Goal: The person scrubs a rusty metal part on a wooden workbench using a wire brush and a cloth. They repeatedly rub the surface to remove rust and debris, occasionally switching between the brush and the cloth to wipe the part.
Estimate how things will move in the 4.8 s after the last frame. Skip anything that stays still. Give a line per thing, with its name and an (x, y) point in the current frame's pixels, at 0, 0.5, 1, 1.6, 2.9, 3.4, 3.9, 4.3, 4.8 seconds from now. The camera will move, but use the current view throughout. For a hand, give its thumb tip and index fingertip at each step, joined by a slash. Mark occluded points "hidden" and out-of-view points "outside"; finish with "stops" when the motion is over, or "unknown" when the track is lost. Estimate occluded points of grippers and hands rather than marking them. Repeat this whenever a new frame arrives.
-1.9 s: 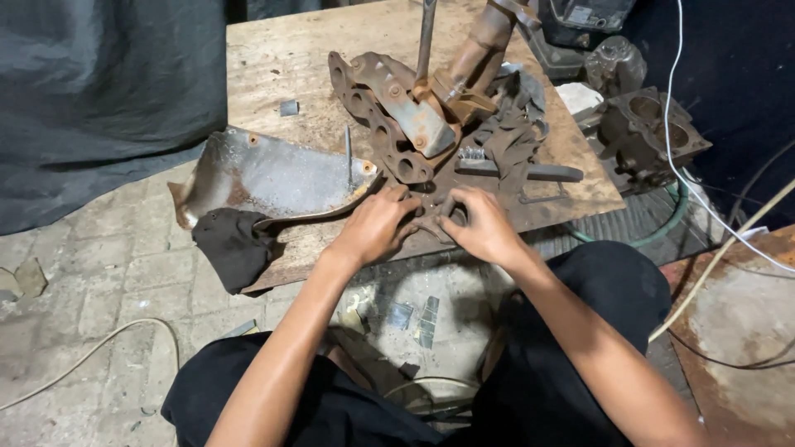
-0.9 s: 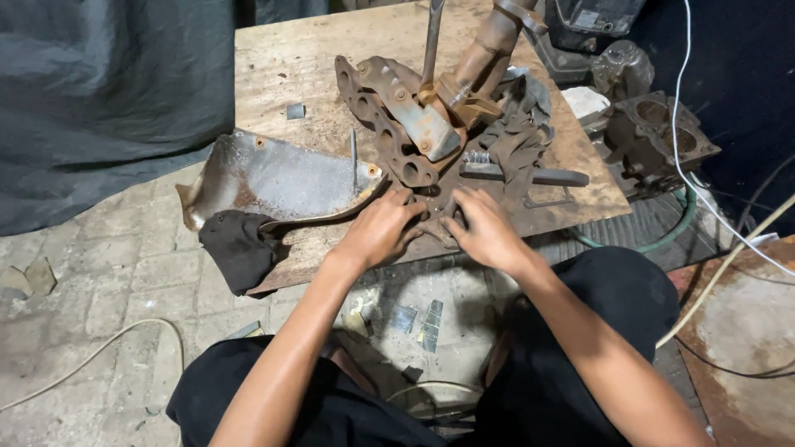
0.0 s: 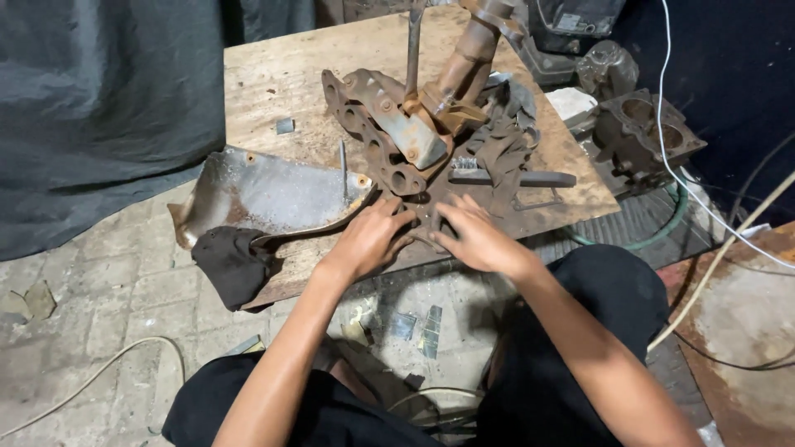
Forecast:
right hand: (440, 237)/(438, 207) (438, 231)/(439, 208) (436, 233)/(441, 223) (433, 235)/(437, 227) (438, 236)/(438, 223) (439, 238)/(442, 225) (434, 233)/(435, 217) (437, 238)/(434, 220) (438, 242)/(436, 224)

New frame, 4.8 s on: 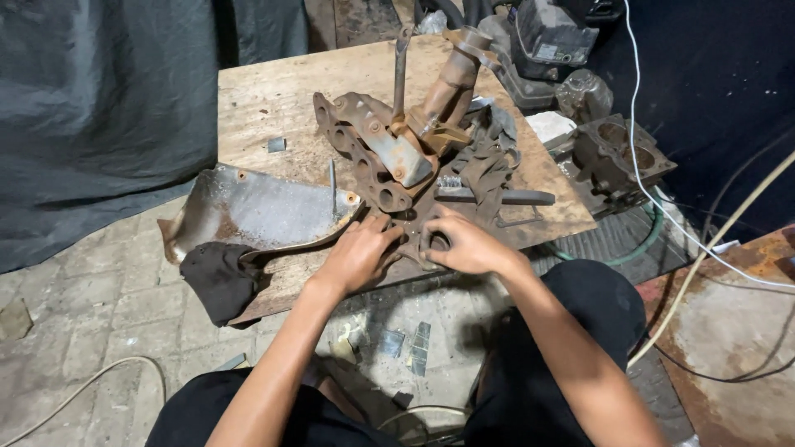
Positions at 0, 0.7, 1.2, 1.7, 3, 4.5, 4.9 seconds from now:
small gray sandpaper piece: (426, 243) (426, 241) (427, 232) (438, 209) (416, 245) stops
left hand: (394, 257)/(399, 236) (397, 257)/(400, 237) (396, 256)/(401, 235) (398, 257)/(400, 233) (388, 242)/(396, 236) stops
right hand: (426, 253)/(424, 236) (424, 255)/(428, 242) (424, 247)/(429, 240) (432, 216)/(435, 212) (425, 249)/(416, 245) stops

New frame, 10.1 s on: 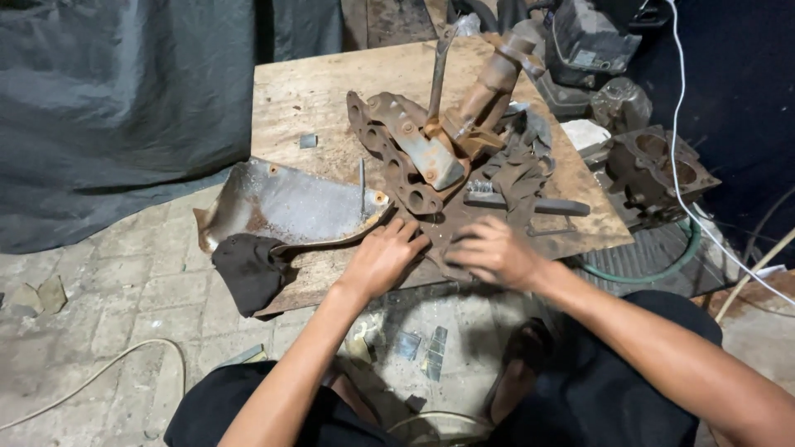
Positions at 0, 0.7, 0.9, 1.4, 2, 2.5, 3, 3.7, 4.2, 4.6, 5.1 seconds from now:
small gray sandpaper piece: (448, 252) (455, 248) (455, 226) (445, 252) (446, 249) (442, 256) (448, 248) (450, 243) (450, 253) (449, 250) (452, 257)
left hand: (415, 249)/(420, 244) (409, 246)/(421, 240) (410, 246)/(421, 240) (408, 247)/(421, 240) (411, 249)/(419, 243) (417, 249)/(419, 240) (416, 253)/(416, 248) (411, 260)/(424, 245) (419, 274)/(425, 242) (420, 253)/(423, 248) (417, 244)/(419, 247)
right hand: (462, 260)/(449, 255) (468, 249)/(457, 245) (467, 234)/(456, 226) (457, 253)/(449, 252) (460, 254)/(449, 252) (454, 261)/(443, 258) (460, 255)/(452, 251) (458, 251)/(452, 249) (460, 260)/(451, 257) (458, 259)/(452, 255) (461, 263)/(456, 261)

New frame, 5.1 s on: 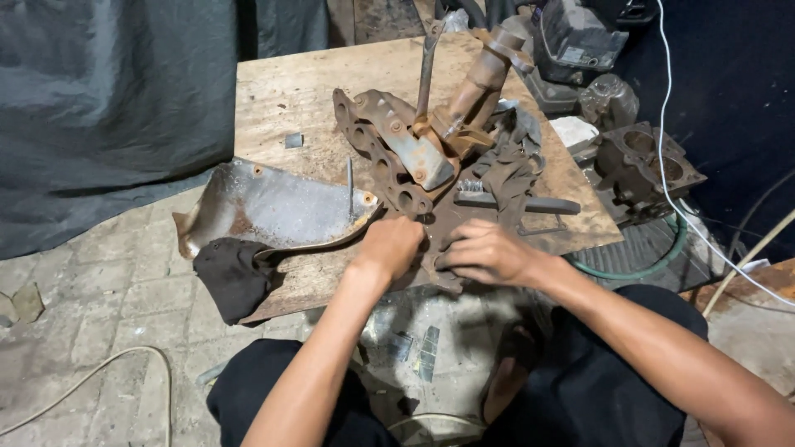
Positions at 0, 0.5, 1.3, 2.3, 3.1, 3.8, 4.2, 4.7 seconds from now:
small gray sandpaper piece: (441, 260) (459, 253) (440, 257) (442, 264) (441, 258) stops
right hand: (450, 265)/(446, 263) (467, 253)/(462, 250) (447, 266)/(443, 261) (450, 272)/(441, 268) (451, 267)/(444, 262) (449, 263)/(447, 258) (447, 270)/(444, 264) (446, 265)/(434, 257)

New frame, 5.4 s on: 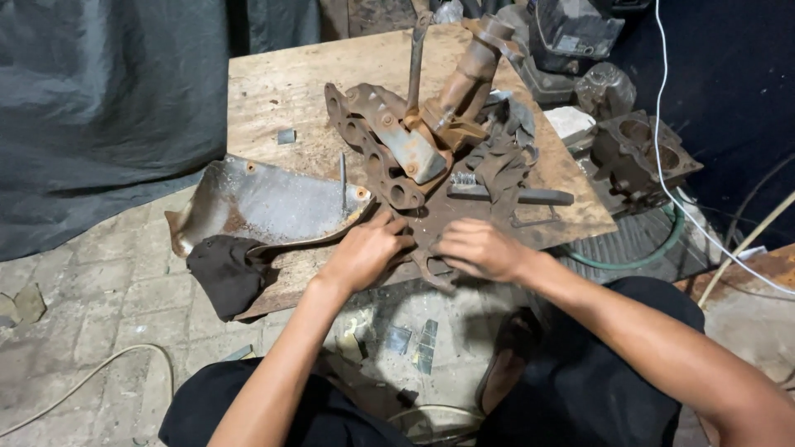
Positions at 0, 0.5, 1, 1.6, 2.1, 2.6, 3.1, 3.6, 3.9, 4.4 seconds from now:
right hand: (441, 256)/(434, 250) (439, 265)/(432, 261) (439, 266)/(429, 261) (442, 256)/(433, 250) (437, 261)/(432, 257) (437, 262)/(432, 258) (436, 262)/(430, 258) (436, 270)/(428, 267) (436, 265)/(428, 259) (438, 257)/(429, 251)

